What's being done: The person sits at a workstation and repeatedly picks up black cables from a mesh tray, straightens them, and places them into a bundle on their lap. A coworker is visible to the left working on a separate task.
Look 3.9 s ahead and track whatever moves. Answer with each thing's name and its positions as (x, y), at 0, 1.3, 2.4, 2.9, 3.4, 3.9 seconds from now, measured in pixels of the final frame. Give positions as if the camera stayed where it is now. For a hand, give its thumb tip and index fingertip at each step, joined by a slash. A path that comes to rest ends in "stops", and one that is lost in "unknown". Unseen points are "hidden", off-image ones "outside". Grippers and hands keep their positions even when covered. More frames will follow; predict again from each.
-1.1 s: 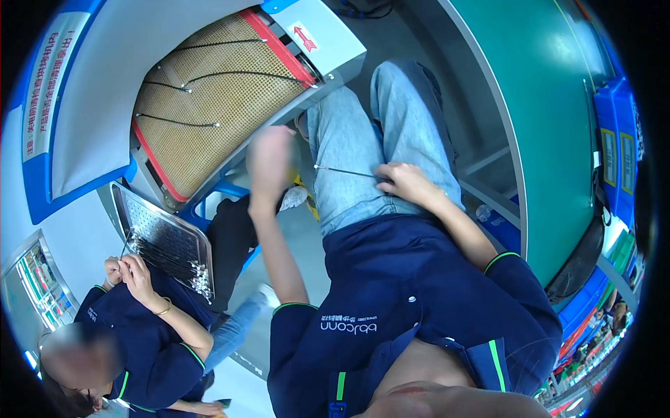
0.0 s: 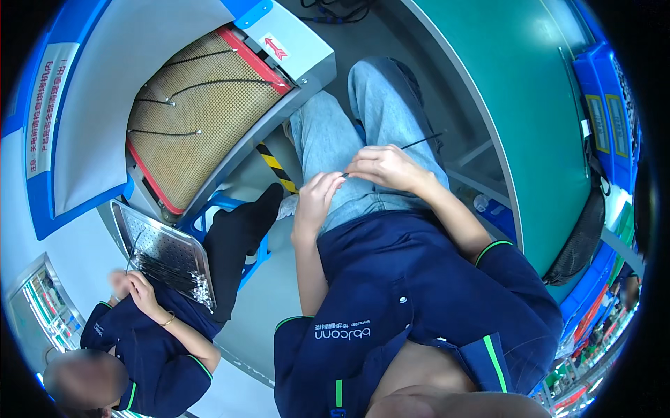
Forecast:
black cable with metal connectors: (383, 157) (345, 153) (340, 159) (276, 123) (212, 98) (204, 92)
left hand: (341, 183)/(338, 176) (286, 189)/(283, 187) (269, 197)/(266, 195) (211, 156)/(208, 154) (162, 120)/(158, 115) (163, 97)/(159, 82)
right hand: (354, 176)/(351, 170) (404, 140)/(401, 134) (407, 145)/(408, 141) (354, 119)/(356, 113) (261, 97)/(264, 88) (612, 190)/(625, 181)

